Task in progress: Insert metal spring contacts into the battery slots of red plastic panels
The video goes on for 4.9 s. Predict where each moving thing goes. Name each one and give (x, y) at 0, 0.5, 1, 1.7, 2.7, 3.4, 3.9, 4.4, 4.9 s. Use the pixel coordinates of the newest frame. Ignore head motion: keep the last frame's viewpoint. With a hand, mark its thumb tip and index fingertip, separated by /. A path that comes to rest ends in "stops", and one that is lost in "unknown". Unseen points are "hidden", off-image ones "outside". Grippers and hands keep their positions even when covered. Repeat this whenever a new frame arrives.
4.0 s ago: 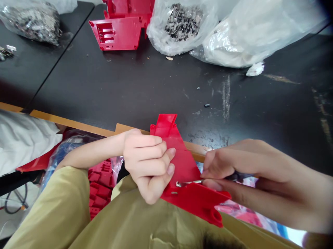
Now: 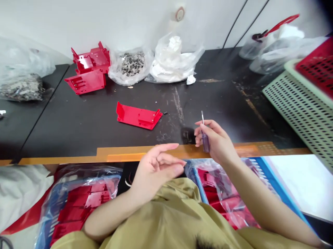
red plastic battery panel: (138, 116) (138, 116) (141, 117) (148, 143) (149, 141) stops
screwdriver with blue and red handle: (205, 135) (207, 136) (199, 135) (181, 129) (166, 120) stops
left hand: (184, 166)/(181, 154) (186, 156)/(194, 148) (150, 123)/(152, 110) (159, 124)/(143, 123) (151, 135)/(154, 122) (152, 136)/(156, 123) stops
right hand: (198, 124)/(198, 126) (199, 129)/(196, 130) (192, 132)/(188, 135) (176, 131)/(174, 129) (168, 127)/(163, 127) (168, 126)/(163, 128) (168, 124)/(164, 127) (168, 125)/(166, 130) (169, 125)/(170, 129)

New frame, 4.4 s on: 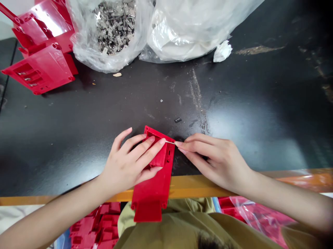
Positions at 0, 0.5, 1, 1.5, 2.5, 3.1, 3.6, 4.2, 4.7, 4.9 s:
red plastic battery panel: (155, 175) (155, 176) (153, 179) (153, 183) (152, 181) (147, 224) (148, 201) (111, 235) (40, 237) (28, 232)
screwdriver with blue and red handle: (181, 145) (182, 144) (181, 141) (187, 144) (188, 137) (231, 105) (244, 95) stops
left hand: (159, 163)/(163, 142) (160, 162)/(163, 141) (160, 164)/(162, 142) (159, 165)/(159, 145) (159, 165)/(163, 141) (139, 191)/(142, 175) (147, 228)/(163, 225) outside (28, 247)/(17, 209) outside/(12, 194)
right hand: (183, 148)/(179, 154) (184, 148)/(186, 152) (185, 146)/(182, 150) (181, 152)/(189, 153) (173, 145)/(190, 151) (225, 112)/(226, 98) (175, 155)/(157, 149) (156, 162)/(141, 161) (104, 172)/(107, 165) (82, 173)/(98, 155)

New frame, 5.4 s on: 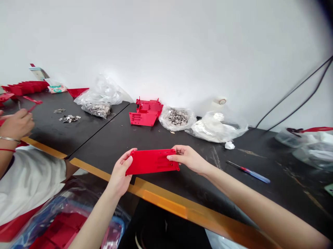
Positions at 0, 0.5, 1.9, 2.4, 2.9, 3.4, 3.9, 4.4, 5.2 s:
red plastic battery panel: (153, 161) (154, 155) (141, 130) (157, 124) (136, 125) (140, 123) stops
red plastic battery panel: (149, 106) (149, 106) (149, 106) (149, 106) (149, 106) (149, 106) (147, 106) (154, 85) (152, 104)
left hand: (133, 155)/(135, 149) (133, 149)/(136, 148) (129, 148)/(129, 145) (130, 148)/(132, 146) (129, 147)/(131, 147) (130, 148)/(133, 148) stops
right hand: (166, 157)/(171, 157) (171, 148)/(173, 157) (155, 133)/(156, 134) (163, 110)/(160, 109) (124, 120)/(122, 118) (147, 107)/(149, 103) (153, 105)/(155, 102) (158, 86)/(160, 86) (154, 98)/(155, 99)

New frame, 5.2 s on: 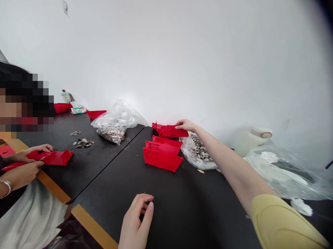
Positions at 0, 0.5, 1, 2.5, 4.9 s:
red plastic battery panel: (171, 131) (175, 114) (163, 132) (163, 129) (163, 129)
left hand: (152, 203)/(155, 201) (151, 203)/(153, 202) (152, 202)/(154, 202) (151, 203)/(150, 199) outside/(182, 237)
right hand: (173, 125)/(173, 125) (182, 111)/(181, 111) (166, 127)/(167, 126) (169, 194)/(166, 178) unknown

